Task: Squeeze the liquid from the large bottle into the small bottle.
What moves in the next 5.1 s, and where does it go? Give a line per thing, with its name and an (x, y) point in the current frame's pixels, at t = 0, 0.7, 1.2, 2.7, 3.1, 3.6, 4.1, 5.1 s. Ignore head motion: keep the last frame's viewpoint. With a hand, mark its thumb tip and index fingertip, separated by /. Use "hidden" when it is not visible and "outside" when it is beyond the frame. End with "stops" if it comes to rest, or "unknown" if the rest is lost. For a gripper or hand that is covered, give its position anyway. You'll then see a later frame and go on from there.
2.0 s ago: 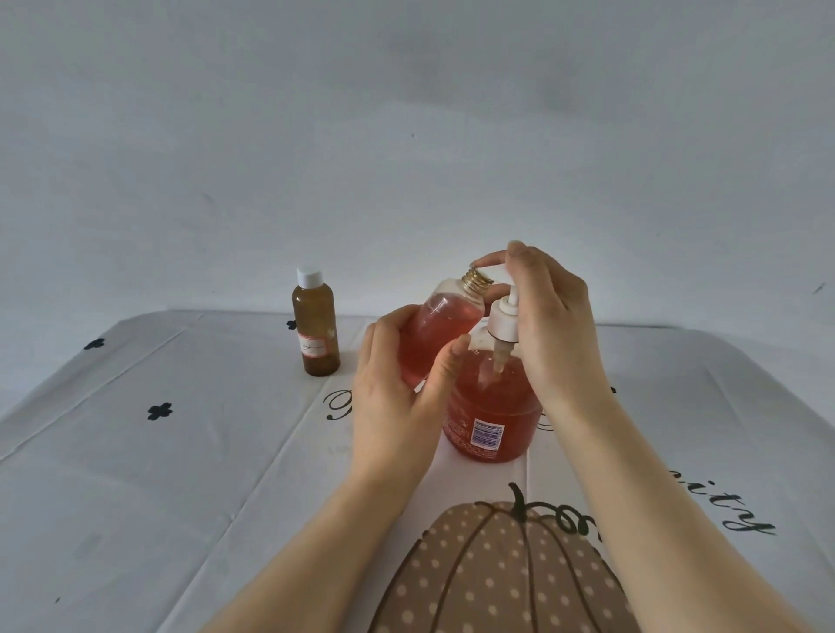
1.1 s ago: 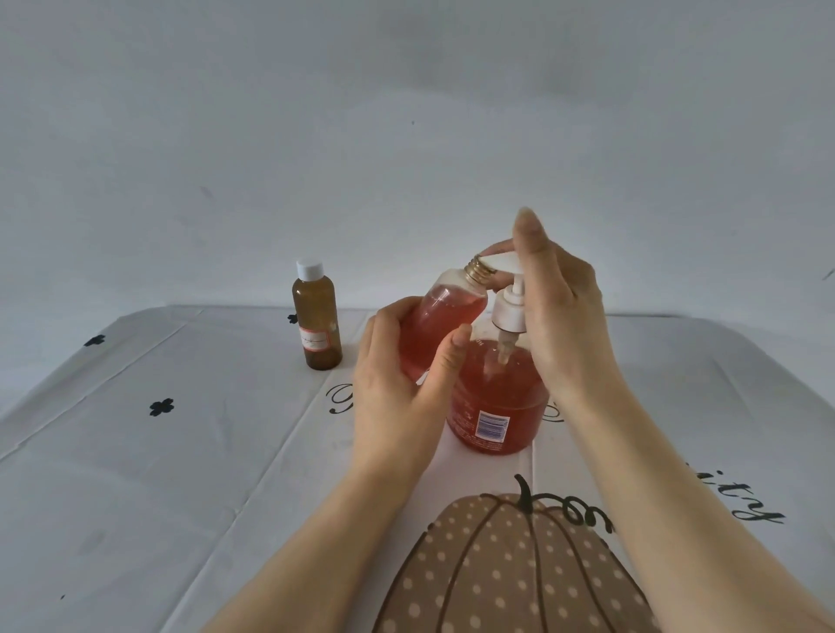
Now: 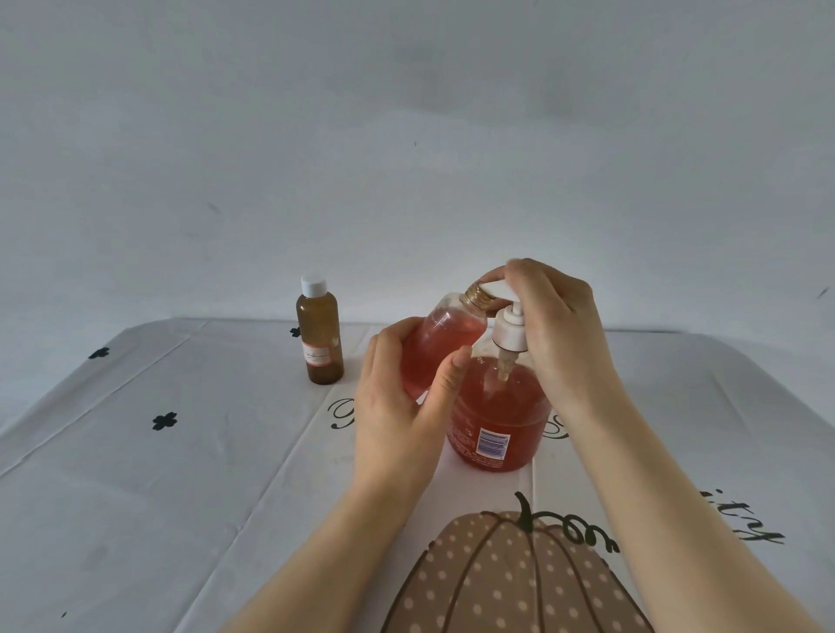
right hand: (505, 275)/(476, 298) (526, 221)/(472, 274) (510, 259)/(473, 285) (504, 252)/(470, 282) (502, 274)/(471, 291) (499, 288)/(492, 309) (519, 222)/(469, 276) (503, 288)/(489, 313)

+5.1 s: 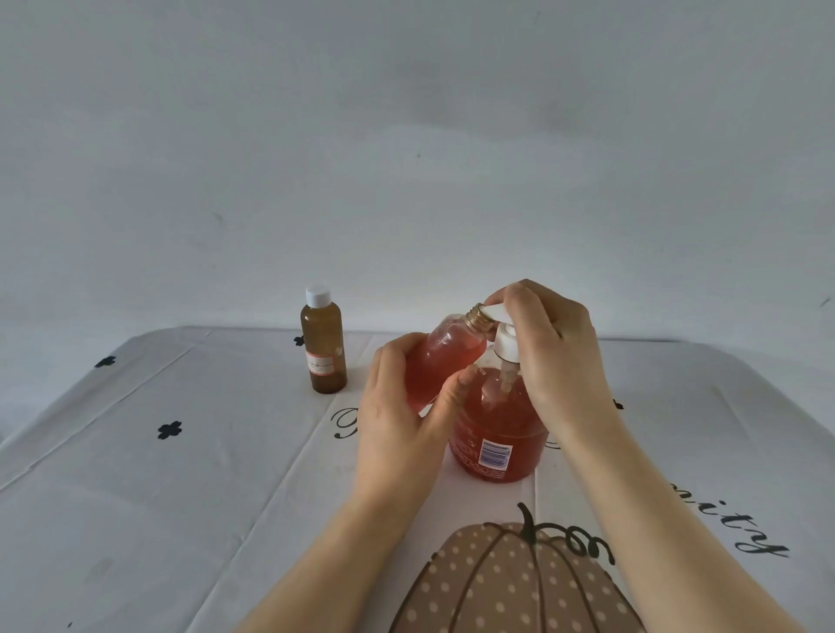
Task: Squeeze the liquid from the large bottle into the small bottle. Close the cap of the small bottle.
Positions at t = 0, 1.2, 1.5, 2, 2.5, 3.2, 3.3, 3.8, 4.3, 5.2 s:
white screw cap: hidden hidden hidden hidden hidden hidden hidden hidden (587, 397) (618, 364)
left hand: (475, 370)/(435, 339) (473, 362)/(436, 334) (475, 369)/(441, 338) (475, 370)/(437, 336) (479, 363)/(441, 332) (478, 375)/(443, 342) (478, 374)/(442, 342) (478, 362)/(442, 341) (461, 358)/(445, 348) (453, 352)/(434, 351)
right hand: (504, 300)/(490, 325) (501, 293)/(486, 314) (504, 299)/(492, 324) (501, 297)/(498, 329) (506, 261)/(471, 293) (507, 298)/(497, 336) (510, 297)/(497, 335) (527, 240)/(475, 287) (570, 294)/(542, 302) (574, 401)/(557, 388)

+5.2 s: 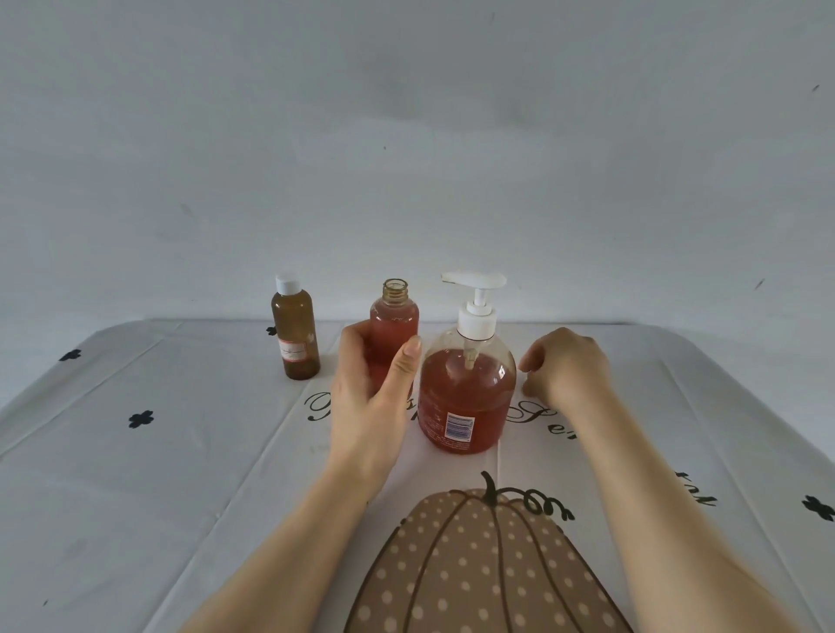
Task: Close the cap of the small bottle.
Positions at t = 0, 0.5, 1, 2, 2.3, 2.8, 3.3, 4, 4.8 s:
small clear bottle of red liquid: (391, 337) (383, 335) (319, 379) (327, 376) stops
white screw cap: (567, 340) (583, 319) (405, 373) (352, 316) (352, 324) (344, 328) stops
left hand: (417, 332)/(400, 332) (412, 329)/(388, 323) (357, 373)/(331, 359) (370, 387)/(344, 361) stops
right hand: (535, 380)/(520, 369) (540, 315)/(533, 310) (391, 388)/(382, 342) (357, 322)/(348, 289) (357, 328)/(346, 297) (350, 321)/(348, 285) (349, 319)/(336, 291) (345, 323)/(345, 272) (350, 323)/(343, 272)

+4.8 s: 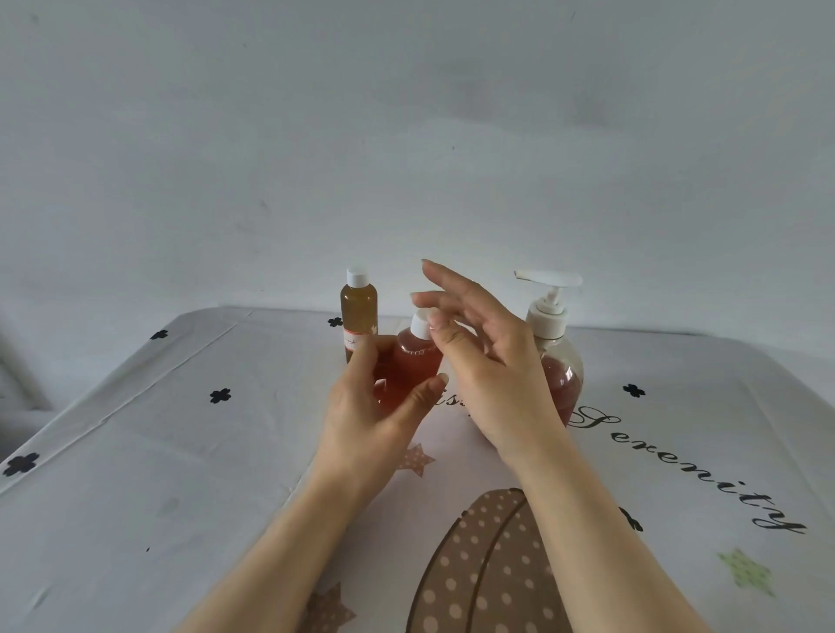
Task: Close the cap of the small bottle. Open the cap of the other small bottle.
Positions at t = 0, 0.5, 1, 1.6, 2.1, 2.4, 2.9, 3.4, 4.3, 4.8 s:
small clear bottle of red liquid: (410, 367) (409, 372) (405, 370) (418, 375) (429, 402) (432, 402) (421, 339) (437, 354) stops
white screw cap: (424, 322) (428, 326) (422, 324) (436, 320) (441, 324) (443, 325) (421, 297) stops
small amber bottle: (360, 318) (360, 318) (360, 318) (360, 318) (360, 318) (360, 318) (360, 318) (360, 318) (401, 355) (478, 408)
white screw cap: (357, 277) (357, 277) (357, 277) (357, 277) (357, 277) (357, 277) (357, 277) (357, 277) (422, 299) (491, 342)
left hand: (446, 377)/(419, 355) (448, 377)/(422, 358) (445, 375)/(419, 356) (444, 384)/(423, 365) (443, 391)/(454, 381) (452, 393)/(453, 379) (435, 337)/(425, 328) (377, 317)/(357, 319) (424, 377)/(405, 337) (498, 420)/(491, 385)
right hand: (424, 315)/(421, 265) (412, 318)/(414, 270) (418, 319)/(414, 273) (426, 315)/(419, 302) (417, 310)/(410, 332) (417, 308)/(416, 333) (460, 302)/(443, 276) (447, 311)/(430, 288) (422, 300)/(427, 296) (470, 327)/(490, 348)

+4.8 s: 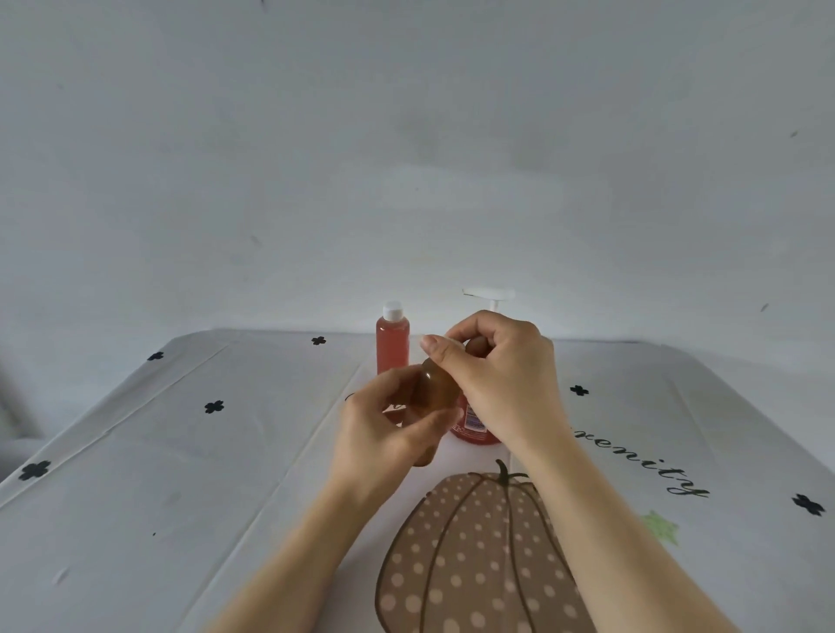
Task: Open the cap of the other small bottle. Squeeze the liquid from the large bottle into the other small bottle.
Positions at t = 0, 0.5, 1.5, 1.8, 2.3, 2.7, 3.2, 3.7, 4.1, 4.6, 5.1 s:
small amber bottle: (434, 399) (461, 399) (476, 396) (479, 407) (503, 409) (503, 408) (504, 413) (502, 416) (500, 435) stops
white screw cap: (446, 347) (460, 343) (490, 334) (494, 348) (528, 349) (530, 348) (565, 370) (553, 396) (544, 415) (544, 415) hidden
large pump bottle of red liquid: (485, 390) (485, 390) (485, 390) (485, 390) (485, 390) (485, 390) (485, 390) (485, 390) (485, 390) (483, 384) (444, 391)
left hand: (453, 410)/(445, 380) (495, 409)/(469, 376) (503, 400)/(483, 372) (509, 410)/(486, 378) (534, 415)/(511, 392) (539, 415)/(510, 387) (543, 421)/(517, 387) (538, 430)/(517, 392) (549, 450)/(500, 398) (506, 338)/(496, 312) (478, 343)/(446, 317)
right hand: (426, 333)/(444, 350) (456, 325)/(473, 346) (465, 330)/(476, 300) (472, 340)/(478, 298) (502, 346)/(513, 302) (517, 350)/(505, 330) (551, 367)/(549, 355) (533, 410)/(540, 411) (541, 382)/(538, 387) (543, 379)/(537, 384) (529, 377)/(525, 382)

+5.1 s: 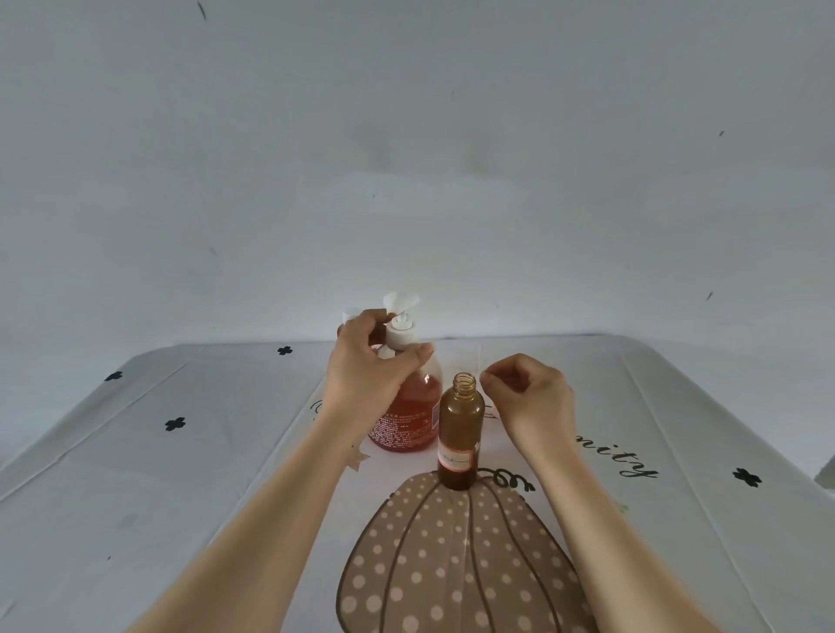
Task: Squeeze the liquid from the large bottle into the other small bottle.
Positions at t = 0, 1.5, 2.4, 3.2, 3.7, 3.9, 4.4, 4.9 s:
small amber bottle: (461, 433) (450, 342) (458, 346) (459, 352) (458, 353) (461, 354) (459, 366) (455, 357)
left hand: (433, 344)/(403, 321) (369, 311)/(372, 299) (398, 290)/(427, 286) (405, 287)/(432, 286) (405, 276)/(434, 293) (406, 293)/(441, 290) (407, 313)/(446, 317) (400, 298)/(439, 299)
right hand: (487, 375)/(483, 379) (427, 362)/(438, 309) (436, 362)/(453, 328) (428, 358)/(447, 326) (426, 360)/(445, 327) (426, 361)/(446, 328) (421, 374)/(440, 340) (418, 360)/(441, 322)

